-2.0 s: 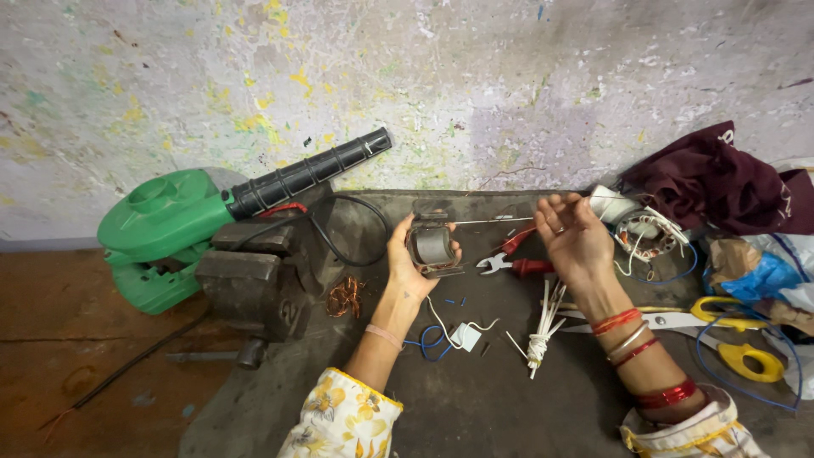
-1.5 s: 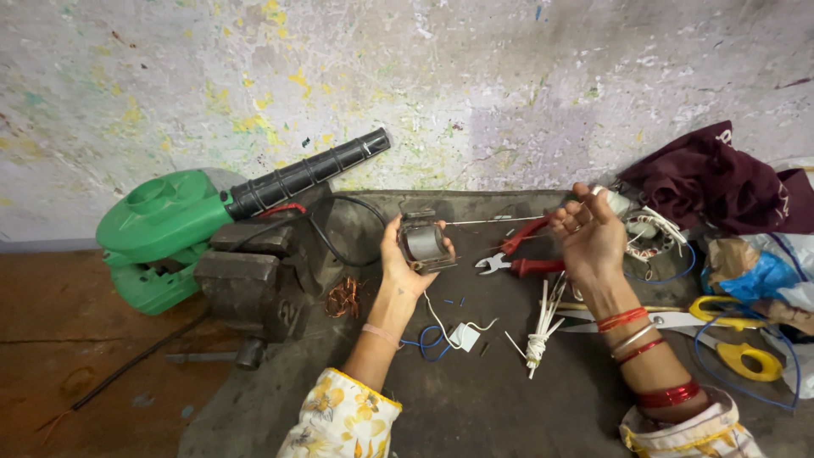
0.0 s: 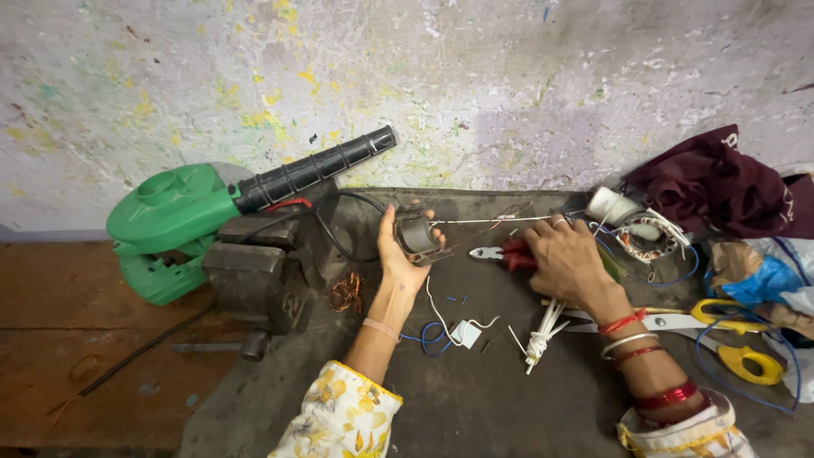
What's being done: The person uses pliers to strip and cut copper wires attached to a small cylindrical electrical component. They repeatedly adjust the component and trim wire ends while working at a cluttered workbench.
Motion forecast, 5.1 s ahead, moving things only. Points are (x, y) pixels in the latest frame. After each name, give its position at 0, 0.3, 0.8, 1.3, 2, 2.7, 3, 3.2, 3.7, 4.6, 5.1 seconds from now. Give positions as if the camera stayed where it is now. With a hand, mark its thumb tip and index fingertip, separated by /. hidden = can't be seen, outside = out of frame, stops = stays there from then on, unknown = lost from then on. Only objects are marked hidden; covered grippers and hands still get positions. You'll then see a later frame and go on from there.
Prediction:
metal motor stator with copper windings: (417, 235) (416, 236) (426, 234) (442, 240) (455, 244) (460, 244) (459, 246) (460, 247) (446, 244) stops
red-handled cutting pliers: (511, 256) (510, 257) (499, 238) (494, 240) (499, 240) (496, 242) (498, 242) (502, 236) (500, 241) (504, 259) (504, 259)
left hand: (388, 207)/(415, 204) (380, 209)/(416, 209) (433, 245)/(422, 212) (450, 258)/(441, 206) (460, 261)/(452, 210) (465, 261)/(460, 210) (465, 261)/(463, 210) (465, 261)/(466, 211) (449, 256)/(448, 204) (446, 259)/(461, 211) (449, 260)/(460, 213)
right hand: (544, 272)/(532, 239) (532, 266)/(530, 246) (502, 252)/(507, 241) (500, 256)/(505, 229) (498, 256)/(504, 226) (501, 264)/(506, 233) (507, 263)/(512, 237) (518, 257)/(515, 229) (528, 267)/(513, 225) (490, 246)/(488, 230) (501, 225)/(496, 215)

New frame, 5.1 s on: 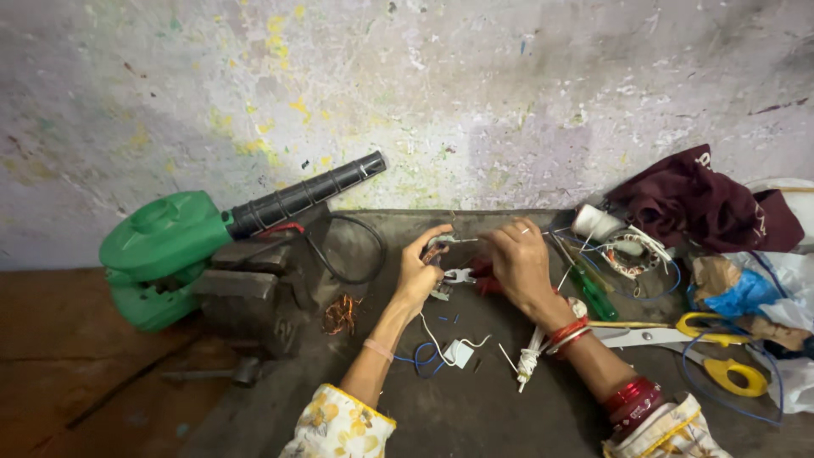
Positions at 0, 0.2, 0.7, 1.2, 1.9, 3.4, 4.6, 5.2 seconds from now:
red-handled cutting pliers: (481, 276) (481, 276) (481, 276) (481, 276) (473, 275) (483, 257) (486, 261) (477, 269)
left hand: (440, 278)/(449, 231) (447, 273)/(447, 228) (408, 226)/(445, 222) (419, 231)/(443, 229) (445, 283)/(447, 228) (453, 277)/(444, 229) (455, 282)/(453, 231) (443, 276)/(446, 226)
right hand: (488, 242)/(482, 233) (484, 252)/(481, 238) (446, 284)/(434, 255) (438, 288)/(427, 260) (494, 305)/(493, 246) (501, 272)/(501, 247) (493, 273)/(498, 255) (474, 286)/(485, 297)

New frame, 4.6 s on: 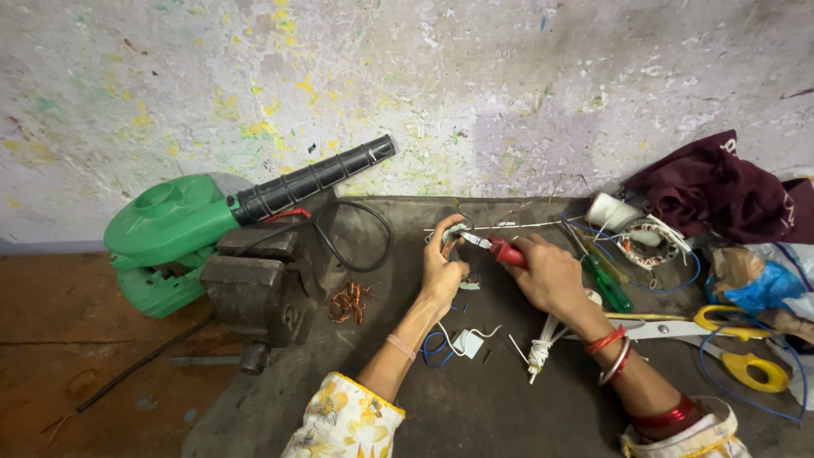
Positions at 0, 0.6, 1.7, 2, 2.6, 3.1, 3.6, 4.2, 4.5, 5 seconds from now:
metal motor stator with copper windings: (455, 253) (450, 252) (453, 246) (451, 248) (447, 245) (423, 239) (437, 245) (448, 256) (449, 261) (443, 257)
red-handled cutting pliers: (501, 251) (491, 259) (487, 262) (483, 262) (494, 255) (494, 265) (490, 298) stops
left hand: (465, 271)/(464, 219) (454, 265)/(457, 215) (460, 250)/(461, 229) (452, 242)/(472, 225) (446, 236)/(457, 233) (427, 237)/(439, 222) (439, 241)/(452, 226) (459, 246)/(469, 243) (464, 254)/(466, 249) (454, 244)/(460, 244)
right hand: (505, 263)/(511, 245) (485, 276)/(495, 288) (491, 270)/(479, 282) (492, 270)/(475, 276) (501, 274)/(480, 274) (492, 285)/(500, 259) (491, 258)/(498, 244) (496, 250)/(498, 242) (498, 250)/(498, 244) (541, 229)/(541, 227)

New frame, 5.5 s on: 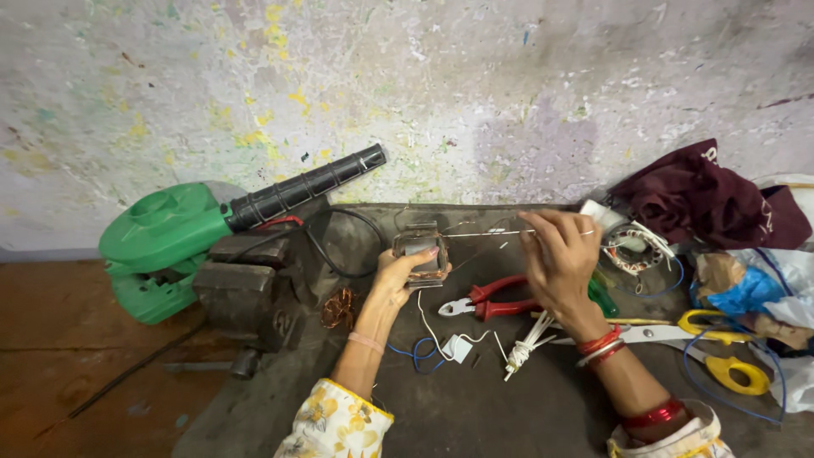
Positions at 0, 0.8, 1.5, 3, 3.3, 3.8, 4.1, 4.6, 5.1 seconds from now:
metal motor stator with copper windings: (422, 258) (407, 256) (408, 255) (450, 249) (454, 253) (449, 245) (424, 253) (432, 254) (431, 252)
red-handled cutting pliers: (480, 302) (475, 304) (491, 240) (485, 241) (486, 242) stops
left hand: (434, 252)/(435, 244) (420, 246)/(416, 237) (422, 243)/(409, 235) (440, 255)/(439, 233) (447, 256)/(445, 233) (437, 253)/(438, 229) (428, 235)/(421, 234) (440, 242)/(432, 237) (438, 239)/(429, 233)
right hand: (523, 234)/(523, 221) (506, 331)/(486, 277) (495, 260)/(502, 255) (491, 262)/(498, 225) (491, 264)/(494, 226) (482, 261)/(487, 275) (489, 262)/(494, 240) (484, 267)/(496, 230) (483, 267)/(494, 232)

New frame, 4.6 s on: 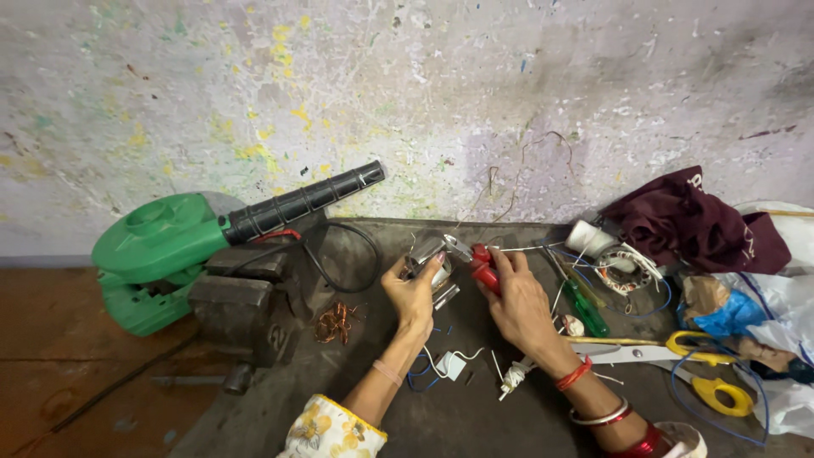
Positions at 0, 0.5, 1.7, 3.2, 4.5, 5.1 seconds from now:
metal motor stator with copper windings: (430, 270) (429, 268) (429, 267) (421, 267) (427, 265) (415, 260)
left hand: (439, 258)/(430, 253) (436, 255)/(428, 248) (442, 264)/(434, 255) (437, 254)/(432, 244) (439, 254)/(414, 239) (422, 244)/(419, 236)
right hand: (482, 284)/(495, 247) (481, 284)/(492, 249) (483, 285)/(493, 254) (479, 282)/(462, 289) (468, 288)/(470, 297) (476, 284)/(443, 291)

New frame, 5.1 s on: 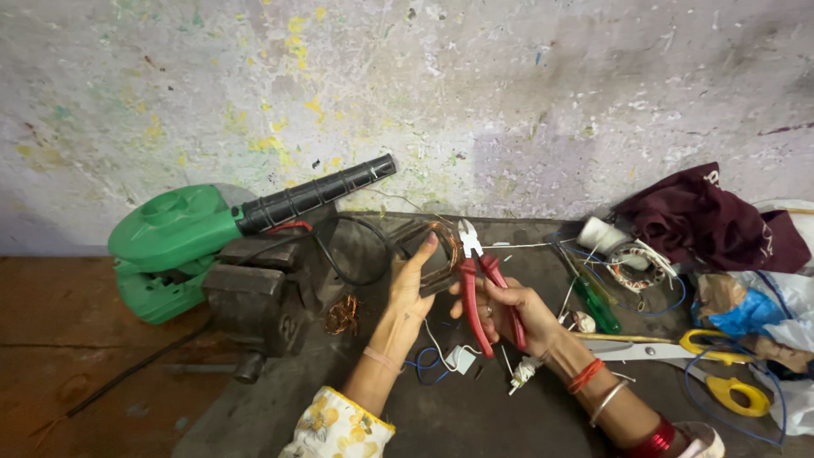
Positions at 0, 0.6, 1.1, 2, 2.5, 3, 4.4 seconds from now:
metal motor stator with copper windings: (426, 254) (429, 261) (436, 260) (392, 242) (399, 248) (414, 255) (429, 255)
red-handled cutting pliers: (480, 265) (484, 269) (481, 270) (473, 274) (485, 295) (487, 303) (487, 303)
left hand: (433, 238)/(430, 231) (446, 247)/(434, 232) (449, 251)/(438, 241) (395, 224)/(389, 214) (410, 228)/(403, 218) (431, 239)/(421, 225) (434, 241)/(441, 237)
right hand: (488, 279)/(455, 286) (483, 288)/(488, 280) (482, 292)/(491, 277) (480, 296)/(460, 303) (511, 320)/(492, 271) (521, 261)/(516, 248) (567, 237)/(571, 241)

